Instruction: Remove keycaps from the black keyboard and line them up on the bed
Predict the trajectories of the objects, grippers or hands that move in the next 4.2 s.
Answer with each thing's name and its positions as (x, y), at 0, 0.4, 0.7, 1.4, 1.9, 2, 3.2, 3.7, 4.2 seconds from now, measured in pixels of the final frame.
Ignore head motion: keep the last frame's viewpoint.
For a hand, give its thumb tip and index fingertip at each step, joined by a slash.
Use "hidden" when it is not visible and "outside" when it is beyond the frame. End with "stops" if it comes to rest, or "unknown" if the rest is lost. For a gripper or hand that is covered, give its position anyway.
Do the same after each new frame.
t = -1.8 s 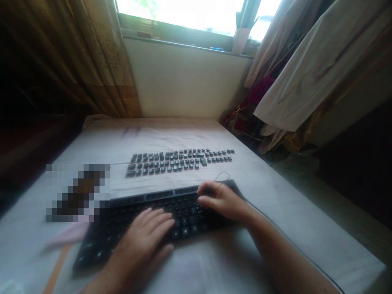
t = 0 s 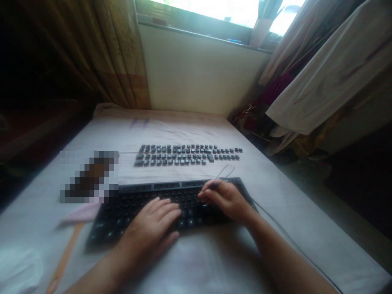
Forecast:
wire keycap puller with black handle: (214, 185) (215, 189) (207, 204) (207, 195) (195, 210) (194, 209) (216, 159) (216, 160) (262, 161)
small black keycap: hidden (199, 202) (188, 208) (183, 209) (183, 208) (182, 208) (208, 162) stops
left hand: (173, 229)/(182, 213) (175, 231)/(182, 210) (181, 217)/(186, 206) (180, 212)/(181, 210) (181, 210)/(181, 206) (181, 212)/(181, 207) (173, 215)/(182, 208) (173, 215)/(182, 209) (178, 228)/(185, 208)
right hand: (206, 189)/(205, 192) (204, 194)/(200, 196) (196, 206)/(190, 207) (197, 198)/(193, 202) (184, 215)/(180, 206) (183, 214)/(180, 206) (209, 163)/(207, 159) (210, 162)/(207, 159) (264, 149)/(249, 162)

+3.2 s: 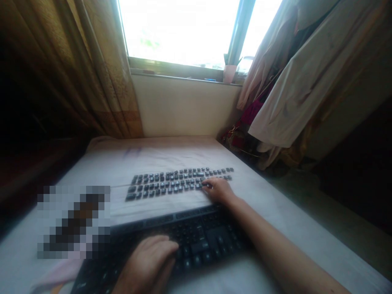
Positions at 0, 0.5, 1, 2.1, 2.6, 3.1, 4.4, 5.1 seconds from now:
wire keycap puller with black handle: (209, 183) (210, 184) (250, 183) (249, 200) (239, 209) (232, 218) (247, 202) (231, 218)
small black keycap: hidden hidden hidden hidden hidden hidden (232, 221) (210, 229)
left hand: (168, 258)/(177, 247) (168, 258)/(178, 249) (175, 275)/(181, 247) (172, 283)/(175, 251) (172, 283)/(176, 249) (171, 281)/(176, 251) (173, 277)/(176, 250) (194, 249)/(194, 233)
right hand: (203, 187)/(201, 184) (204, 187)/(201, 183) (249, 172)/(240, 185) (238, 205)/(234, 202) (231, 218)/(228, 220) (227, 224)/(224, 227) (236, 209)/(232, 214) (221, 221)/(215, 224)

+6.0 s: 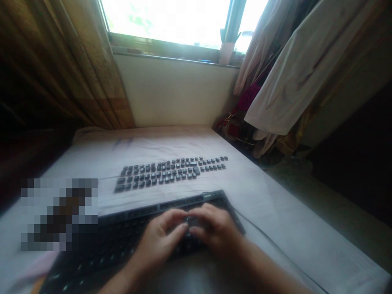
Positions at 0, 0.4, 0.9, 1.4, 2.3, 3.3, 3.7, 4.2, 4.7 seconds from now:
wire keycap puller with black handle: (199, 214) (199, 217) (204, 202) (211, 172) (239, 168) (233, 190) (232, 197) (226, 202) (228, 196)
small black keycap: (188, 220) (187, 222) (194, 205) (204, 174) stops
left hand: (187, 225)/(190, 219) (185, 225)/(190, 219) (184, 222)/(187, 207) (183, 227)/(189, 215) (184, 228)/(190, 219) (193, 244)/(200, 240) (195, 246)/(200, 240) stops
right hand: (193, 227)/(189, 217) (191, 226)/(187, 222) (198, 203)/(195, 199) (205, 176)/(203, 173) (236, 162)/(224, 176) (224, 199)/(223, 198) (224, 206)/(223, 207) (222, 210)/(218, 214) (222, 205)/(221, 211)

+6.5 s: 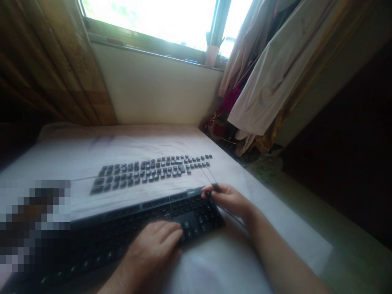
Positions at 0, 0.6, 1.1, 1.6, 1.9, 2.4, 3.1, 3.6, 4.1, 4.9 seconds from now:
wire keycap puller with black handle: (216, 187) (213, 172) (204, 183) (194, 204) (194, 204) (194, 204) (208, 186) (199, 166) (198, 167) (221, 161)
small black keycap: hidden (203, 178) (197, 193) (187, 217) (187, 217) (186, 216) (196, 196) (194, 171) stops
left hand: (176, 241)/(183, 235) (174, 243)/(183, 235) (177, 242)/(185, 231) (175, 243)/(180, 224) (175, 240)/(182, 224) (173, 237)/(181, 221) (171, 235)/(180, 219) unknown
right hand: (211, 193)/(202, 191) (203, 179)/(205, 176) (199, 189)/(194, 191) (188, 210)/(182, 212) (187, 212)/(182, 214) (188, 211)/(184, 218) (196, 194)/(196, 195) (195, 172)/(193, 169) (194, 173)/(191, 169) (214, 158)/(209, 170)

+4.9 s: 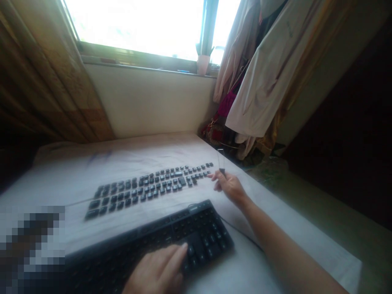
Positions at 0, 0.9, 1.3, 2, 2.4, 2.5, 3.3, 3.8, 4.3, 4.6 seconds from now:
wire keycap puller with black handle: (222, 171) (208, 175) (203, 176) (224, 199) (223, 210) (222, 214) (224, 205) (207, 224) (196, 237) (199, 221)
small black keycap: hidden hidden hidden hidden hidden hidden (213, 224) (186, 247) (175, 260) (176, 254)
left hand: (172, 268)/(182, 250) (172, 268)/(183, 250) (172, 270)/(183, 250) (178, 272)/(185, 261) (179, 274)/(186, 263) (179, 274)/(186, 263) (182, 274)/(186, 262) (178, 271)/(179, 247) (173, 264)/(177, 253) (172, 261)/(175, 254)
right hand: (214, 170)/(210, 182) (201, 177)/(197, 183) (197, 177)/(195, 183) (212, 208)/(214, 209) (214, 223)/(213, 223) (213, 224)/(212, 226) (216, 215)/(216, 219) (193, 237)/(192, 242) (180, 251)/(179, 256) (189, 229)/(186, 234)

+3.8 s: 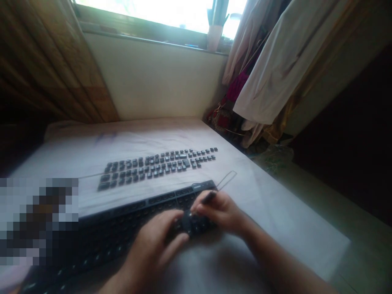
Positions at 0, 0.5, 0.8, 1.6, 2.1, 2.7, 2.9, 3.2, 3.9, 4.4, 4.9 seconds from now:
wire keycap puller with black handle: (210, 197) (200, 207) (203, 195) (188, 213) (210, 162) (209, 161) (227, 151) (237, 169) (234, 188) (233, 189) (223, 188)
small black keycap: (190, 214) (180, 224) (180, 221) (180, 219) (204, 165) stops
left hand: (181, 234)/(183, 216) (177, 228)/(181, 220) (177, 226)/(180, 221) (174, 227)/(180, 212) (171, 227)/(179, 211) (172, 228)/(180, 213) (172, 229)/(182, 219) (180, 236)/(187, 228) (171, 247)/(174, 223) stops
right hand: (197, 207)/(195, 211) (184, 217)/(184, 222) (193, 200)/(190, 205) (183, 224)/(179, 222) (206, 165)/(204, 161) (205, 162)/(203, 161) (219, 149)/(214, 160) (234, 164)/(224, 182) (221, 194)/(222, 195) (221, 194)/(220, 197) (217, 195)/(217, 199)

